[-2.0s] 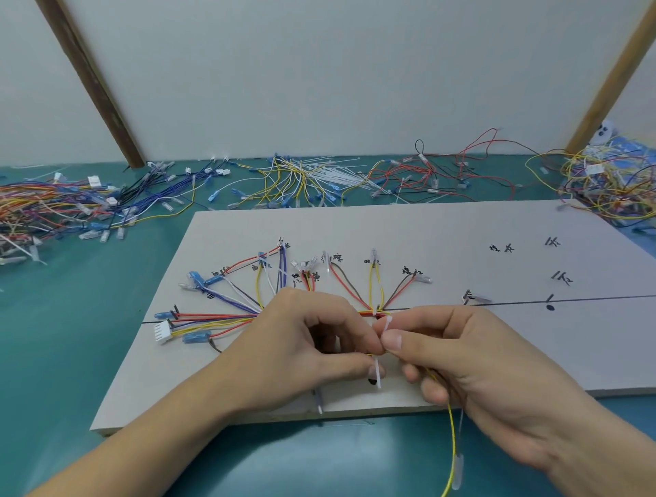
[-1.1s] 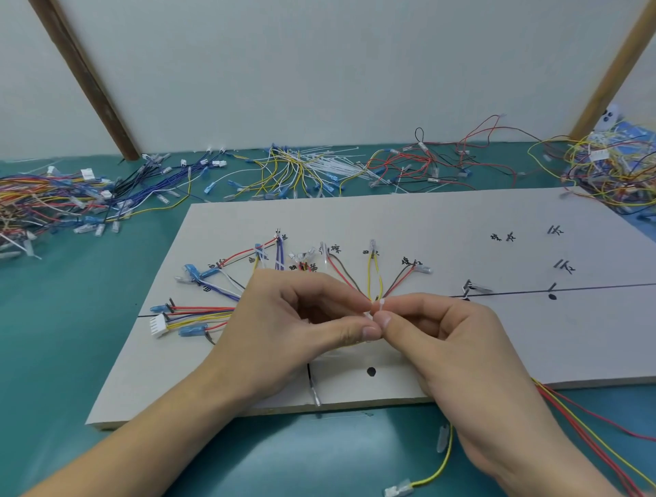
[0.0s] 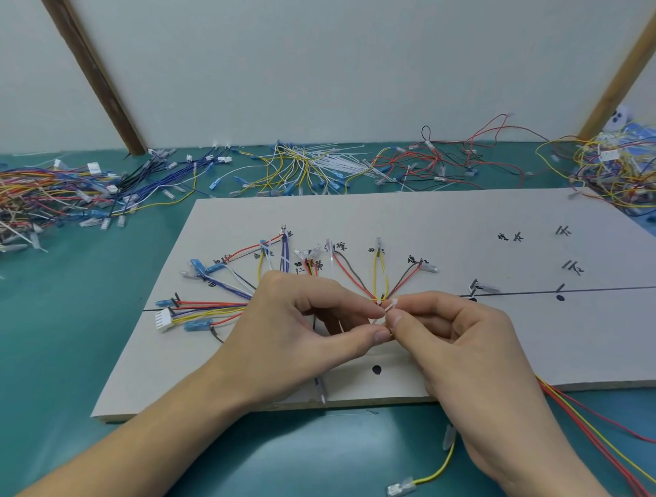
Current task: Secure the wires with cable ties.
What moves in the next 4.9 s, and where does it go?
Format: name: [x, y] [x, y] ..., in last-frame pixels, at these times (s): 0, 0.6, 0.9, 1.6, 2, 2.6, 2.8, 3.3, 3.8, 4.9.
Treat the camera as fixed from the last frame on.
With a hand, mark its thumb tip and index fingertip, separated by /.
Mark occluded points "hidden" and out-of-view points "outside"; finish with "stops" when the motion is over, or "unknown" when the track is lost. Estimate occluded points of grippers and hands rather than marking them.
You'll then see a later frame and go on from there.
white cable tie: [384, 313] [385, 313] [383, 315] [379, 321] [378, 323] [382, 315] [380, 317] [379, 317] [375, 324] [386, 321]
left hand: [382, 329]/[385, 313] [382, 329]/[387, 311] [381, 326]/[384, 312] [385, 335]/[380, 313] [391, 313]/[378, 319] [386, 326]/[385, 319] [384, 333]/[382, 329] [382, 334]/[375, 334] [382, 334]/[369, 339] [387, 364]/[373, 360]
right hand: [390, 307]/[386, 298] [391, 310]/[386, 304] [387, 315]/[382, 305] [390, 310]/[379, 322] [387, 310]/[382, 323] [387, 306]/[383, 318] [383, 314]/[382, 323] [378, 316]/[375, 324] [381, 297]/[376, 311] [396, 274]/[392, 286]

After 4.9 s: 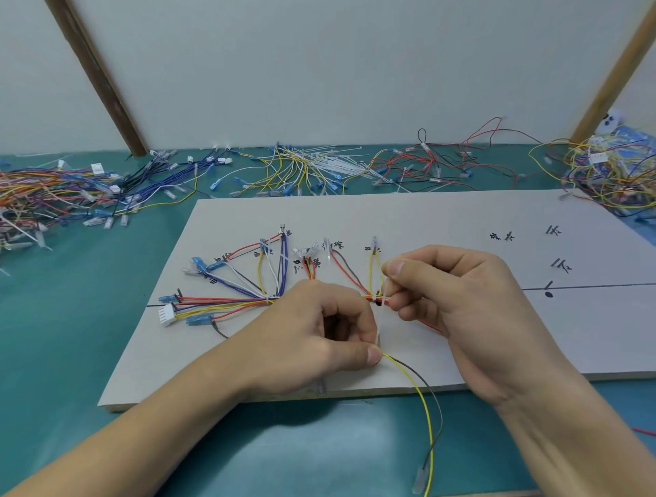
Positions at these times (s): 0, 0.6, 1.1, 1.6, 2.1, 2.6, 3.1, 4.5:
white cable tie: [381, 316] [391, 348] [321, 378] [238, 412] stops
white wiring layout board: [410, 291] [410, 291] [410, 291] [410, 291] [413, 293] [341, 295] stops
multicolored wire harness: [310, 285] [333, 294] [349, 299] [349, 299] [349, 299] [349, 299] [349, 299] [262, 297]
left hand: [381, 355]/[368, 352] [369, 357]/[367, 373] [362, 336]/[350, 356] [343, 275]/[344, 275] [256, 267]/[267, 255] [160, 266]/[189, 248] [192, 219]/[231, 194] [370, 297]/[372, 296]
right hand: [390, 270]/[386, 281] [373, 421]/[367, 367] [169, 472]/[165, 439] outside [650, 272]/[653, 258] [590, 279]/[598, 289] [519, 288]/[513, 268] [565, 267]/[518, 286]

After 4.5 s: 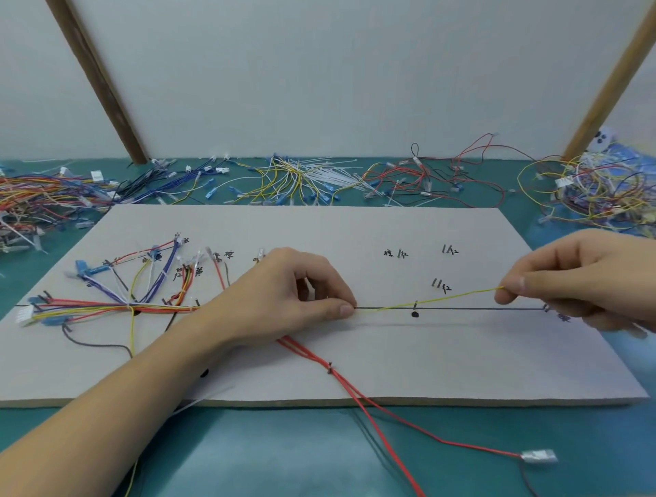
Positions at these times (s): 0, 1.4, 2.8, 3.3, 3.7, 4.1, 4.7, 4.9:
multicolored wire harness: [241, 305] [231, 309] [236, 311] [237, 314] [227, 310] [222, 311] [229, 312] [231, 309]
left hand: [349, 308]/[350, 307] [334, 310]/[356, 314] [337, 311]/[359, 315] [341, 305]/[355, 307] [342, 300]/[353, 302] [346, 304]/[353, 305] [326, 366]/[333, 359] [324, 361]/[329, 360]
right hand: [525, 285]/[492, 301] [506, 297]/[511, 306] [548, 316]/[552, 321] [539, 290]/[537, 295] [400, 413]/[414, 413] [372, 410]/[381, 383] [371, 403]/[370, 416] [355, 398]/[355, 383]

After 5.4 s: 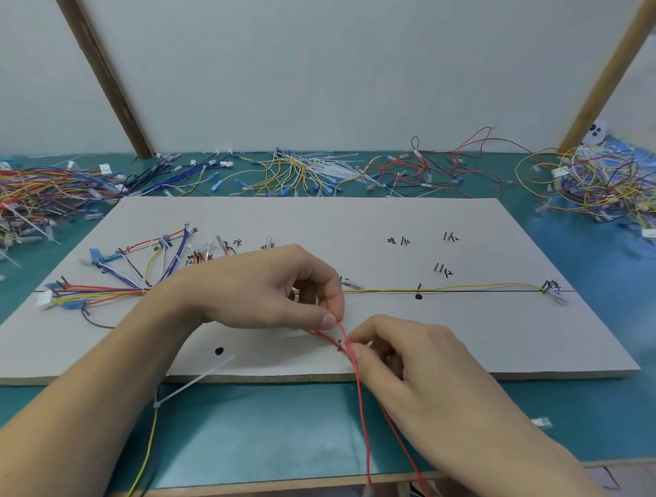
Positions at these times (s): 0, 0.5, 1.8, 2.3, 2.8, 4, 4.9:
left hand: [331, 320]/[330, 324] [342, 308]/[346, 311] [417, 284]/[440, 273] [423, 283]/[443, 275] [422, 286]/[448, 269] [335, 345]/[346, 335] [328, 316]/[332, 322]
right hand: [349, 346]/[348, 343] [465, 287]/[443, 290] [447, 258]/[441, 261] [447, 266]/[441, 271] [447, 265]/[443, 269] [363, 373]/[367, 357] [377, 337]/[379, 349]

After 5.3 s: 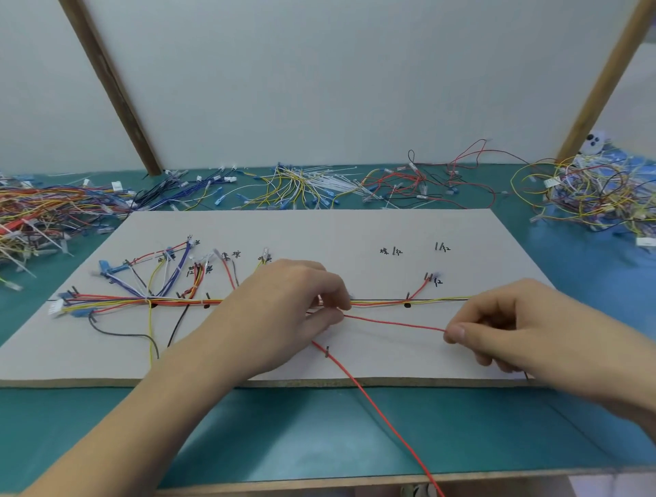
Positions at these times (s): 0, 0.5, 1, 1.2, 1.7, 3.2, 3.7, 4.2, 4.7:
multicolored wire harness: [238, 301] [255, 301] [256, 296] [254, 298] [248, 299] [250, 299] [255, 297] stops
left hand: [342, 308]/[347, 307] [408, 296]/[414, 295] [410, 298]/[417, 292] [408, 298]/[416, 292] [408, 296]/[414, 294] [407, 297]/[415, 286] [402, 290]/[418, 291] [405, 292]/[417, 294] [407, 295]/[417, 296]
right hand: [447, 326]/[442, 335] [484, 289]/[473, 292] [477, 268]/[474, 268] [455, 250]/[461, 254] [404, 197]/[412, 212] [423, 354]/[407, 351] [465, 444]/[447, 400] [537, 392]/[518, 367] [550, 304]/[536, 312]

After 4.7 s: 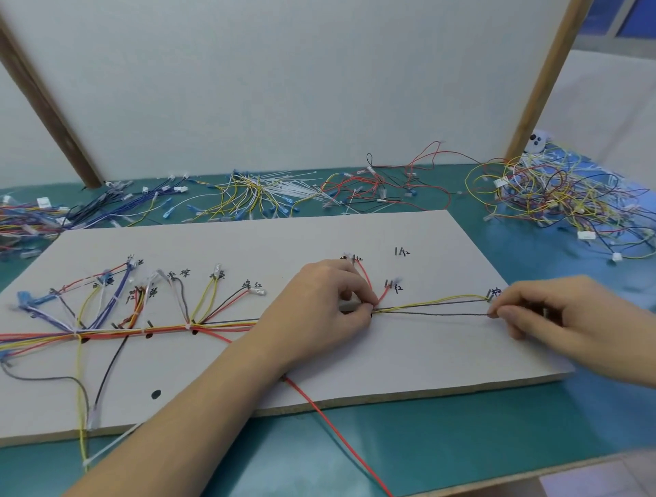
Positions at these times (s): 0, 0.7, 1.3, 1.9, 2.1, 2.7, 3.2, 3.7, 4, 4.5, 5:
multicolored wire harness: [199, 328] [206, 326] [205, 322] [202, 325] [201, 325] [199, 327] [200, 325] [195, 325] [188, 328] [173, 331] [196, 326]
left hand: [367, 305]/[377, 306] [372, 307]/[376, 313] [368, 304]/[377, 308] [368, 305]/[376, 308] [368, 305]/[376, 307] [369, 304]/[377, 307] [376, 307]/[384, 306] [347, 249]/[349, 241] [278, 207]/[281, 203] [340, 246]/[347, 250] [368, 296]/[371, 302]
right hand: [504, 307]/[492, 315] [386, 269]/[379, 273] [515, 327]/[504, 315] [495, 298]/[490, 296] [495, 298]/[489, 298] [490, 297]/[480, 289] [498, 283]/[483, 274] [316, 432]/[314, 371] [308, 406]/[301, 371] [384, 338]/[375, 327] [416, 284]/[427, 295]

